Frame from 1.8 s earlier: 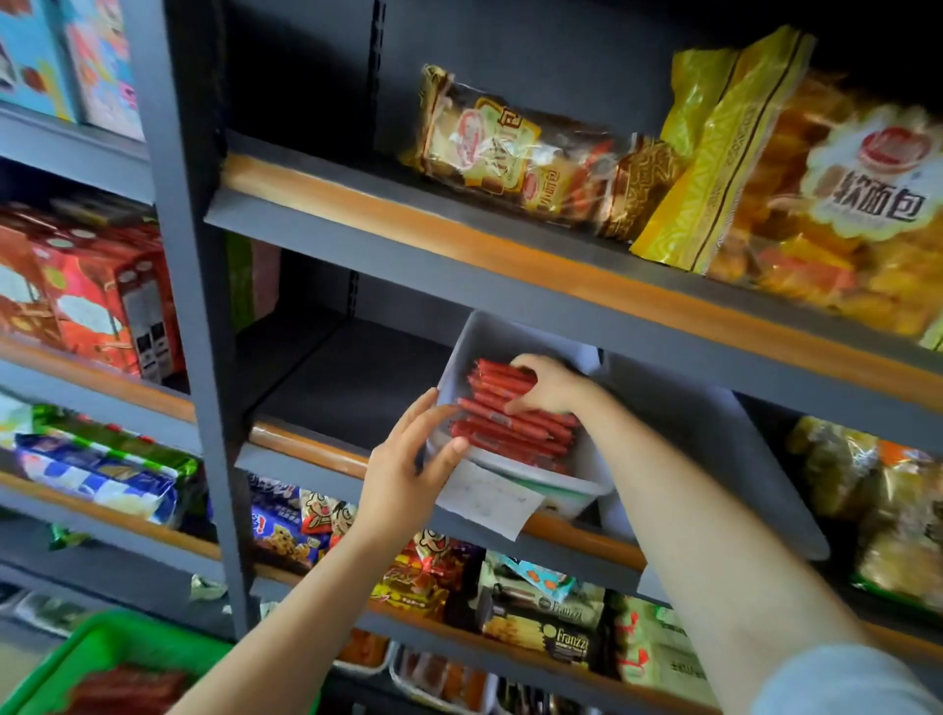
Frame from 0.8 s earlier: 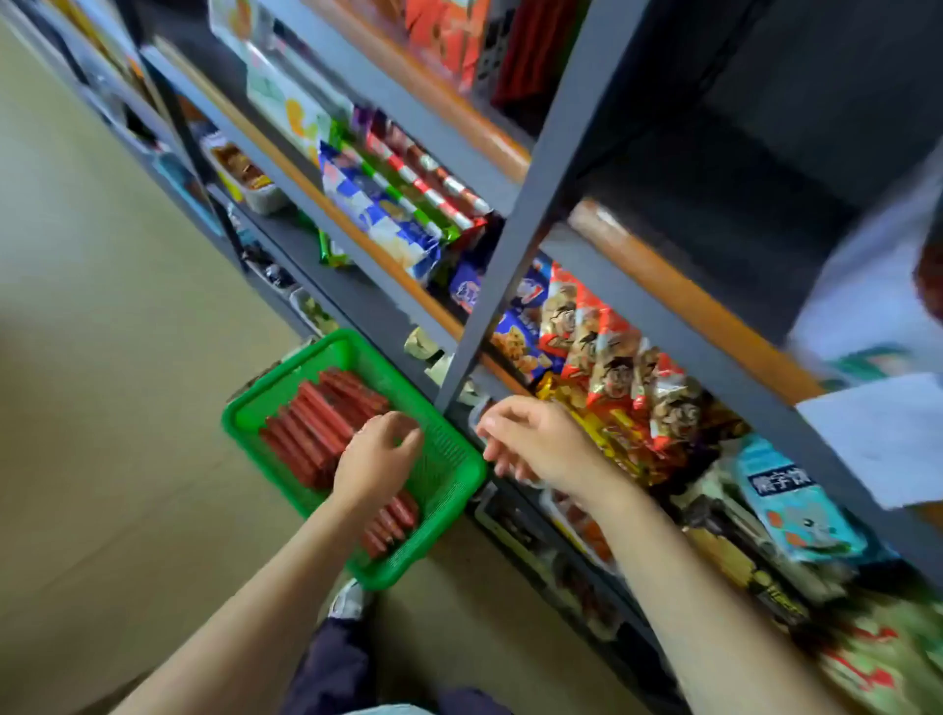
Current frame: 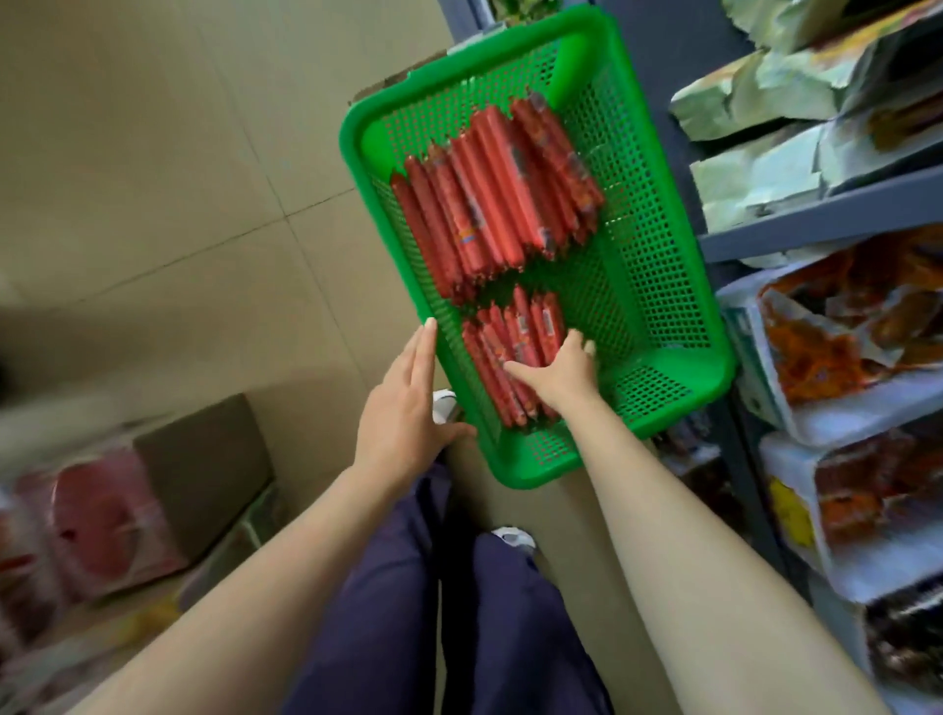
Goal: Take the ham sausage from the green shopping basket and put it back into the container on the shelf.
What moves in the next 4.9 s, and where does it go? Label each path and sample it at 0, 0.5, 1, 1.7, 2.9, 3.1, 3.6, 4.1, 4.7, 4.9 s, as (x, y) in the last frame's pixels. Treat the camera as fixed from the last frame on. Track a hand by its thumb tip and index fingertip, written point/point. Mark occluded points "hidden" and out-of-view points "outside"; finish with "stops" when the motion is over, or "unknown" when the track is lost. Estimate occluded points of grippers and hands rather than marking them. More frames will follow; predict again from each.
bunch of thin red ham sausages: (536, 342) (541, 352) (557, 367) outside hidden hidden hidden hidden hidden hidden
left hand: (472, 437)/(425, 326) (477, 428)/(426, 312) (474, 400)/(422, 316) unknown
right hand: (502, 366)/(566, 344) (518, 368)/(562, 351) (532, 381)/(539, 378) unknown

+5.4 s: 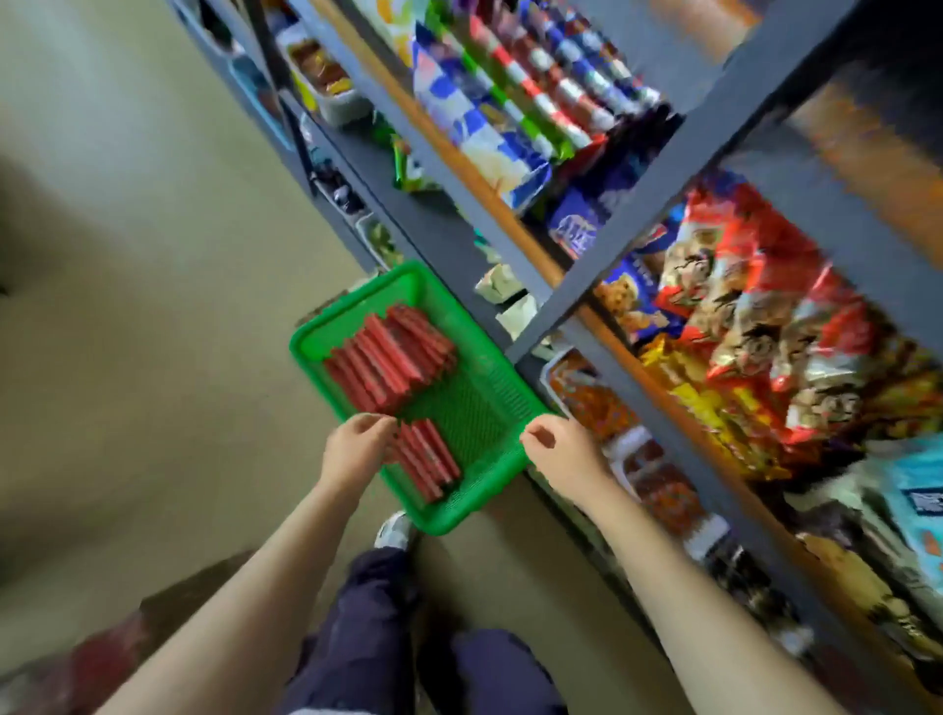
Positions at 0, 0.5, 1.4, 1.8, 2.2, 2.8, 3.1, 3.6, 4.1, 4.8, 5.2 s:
bunch of thin red ham sausages: (429, 454) (429, 454) (423, 452) (416, 452) (428, 450) (507, 351) (935, 308) outside outside outside outside
left hand: (390, 424)/(397, 429) (379, 469)/(357, 446) (378, 475)/(371, 459) (378, 473)/(370, 458) (371, 471)/(360, 471) (502, 250)/(503, 199) outside outside outside outside outside
right hand: (524, 440)/(526, 449) (424, 462)/(438, 443) (407, 471)/(424, 459) (400, 471)/(417, 459) (410, 469)/(421, 461) (474, 375)/(469, 349) (877, 346)/(828, 288) outside outside outside unknown

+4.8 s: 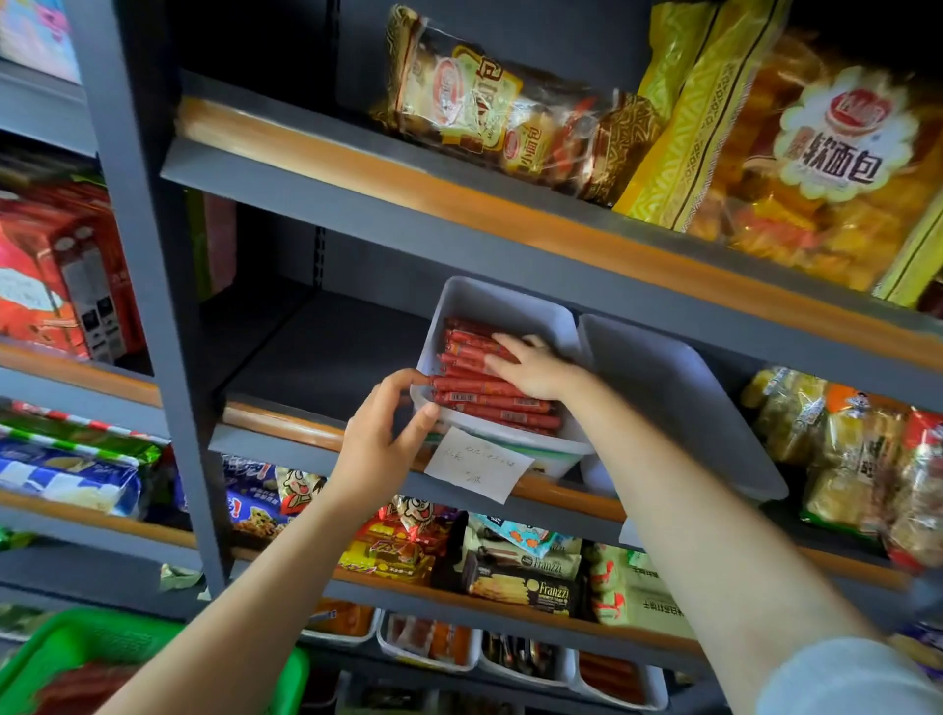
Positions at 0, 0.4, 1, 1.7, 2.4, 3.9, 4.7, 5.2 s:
bunch of thin red ham sausages: outside outside outside outside outside (490, 386) hidden hidden
left hand: (433, 406)/(431, 383) (424, 408)/(430, 380) outside outside outside (463, 395)/(432, 349) outside outside
right hand: (484, 358)/(496, 335) (463, 329)/(453, 339) (180, 706)/outside outside outside (525, 360)/(529, 368) (201, 633)/(202, 635) outside

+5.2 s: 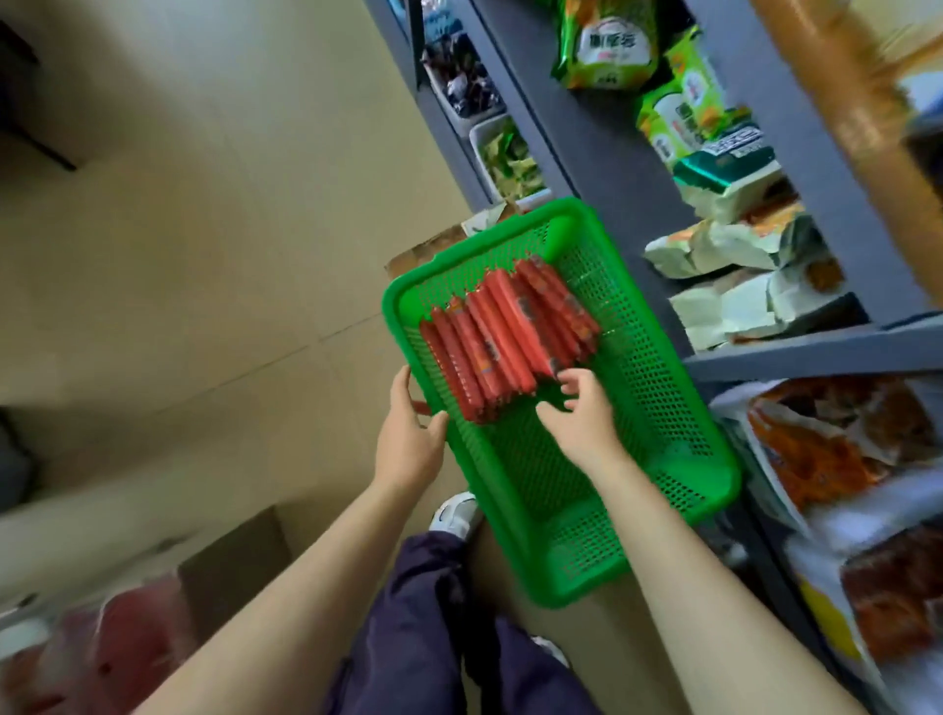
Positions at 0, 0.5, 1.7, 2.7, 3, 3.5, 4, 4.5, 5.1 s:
bunch of thick red ham sausages: (525, 324) (517, 321) (739, 568) hidden hidden hidden hidden hidden hidden
left hand: (443, 410)/(409, 360) (442, 413)/(436, 417) (722, 444)/(746, 476) unknown
right hand: (538, 415)/(555, 387) (485, 348)/(537, 318) (638, 591)/(606, 512) unknown

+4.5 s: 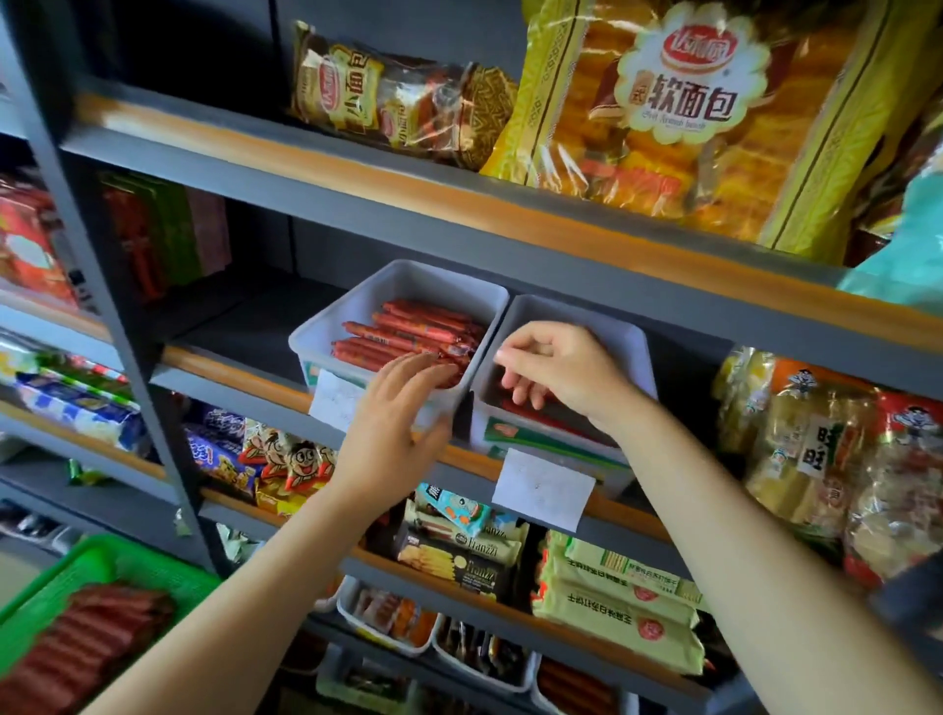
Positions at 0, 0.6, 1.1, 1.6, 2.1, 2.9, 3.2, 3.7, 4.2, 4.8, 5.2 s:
bunch of thick red ham sausages: hidden hidden (61, 647) (47, 664) (51, 665) (69, 674) (55, 652) (194, 568) (483, 494) (569, 380) (564, 366)
left hand: (444, 412)/(447, 373) (68, 662)/(79, 665) outside outside outside outside (51, 622)/(79, 625) (183, 510)/(206, 523) (464, 420)/(489, 453) (488, 420)/(479, 399) (495, 421)/(479, 403)
right hand: (502, 356)/(500, 360) (168, 608)/(163, 608) (59, 659)/(100, 612) (14, 699)/(85, 625) (27, 701)/(77, 633) (50, 702)/(67, 680) (38, 678)/(30, 669) (173, 583)/(165, 569) (450, 526)/(446, 498) (559, 411)/(567, 385) (567, 396)/(574, 375)

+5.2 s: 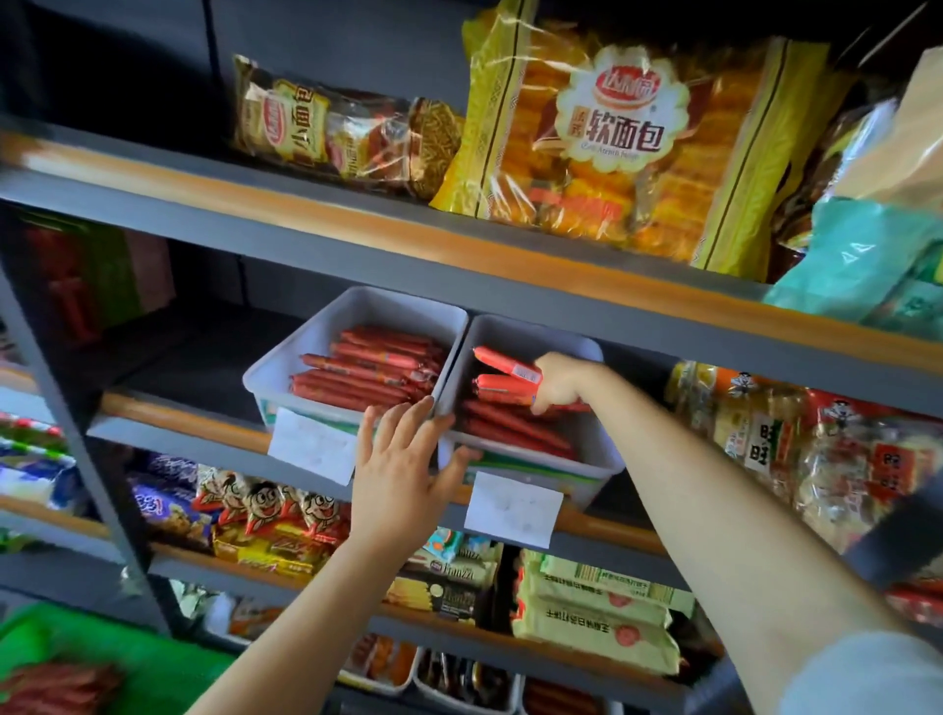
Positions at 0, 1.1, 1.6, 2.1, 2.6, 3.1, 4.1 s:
bunch of thick red ham sausages: hidden hidden outside outside outside outside (66, 616)
left hand: (464, 445)/(447, 428) (86, 679)/(97, 673) outside outside outside outside (45, 588)/(75, 591)
right hand: (533, 413)/(538, 392) (171, 659)/(169, 664) outside outside outside outside (25, 627)/(15, 624)

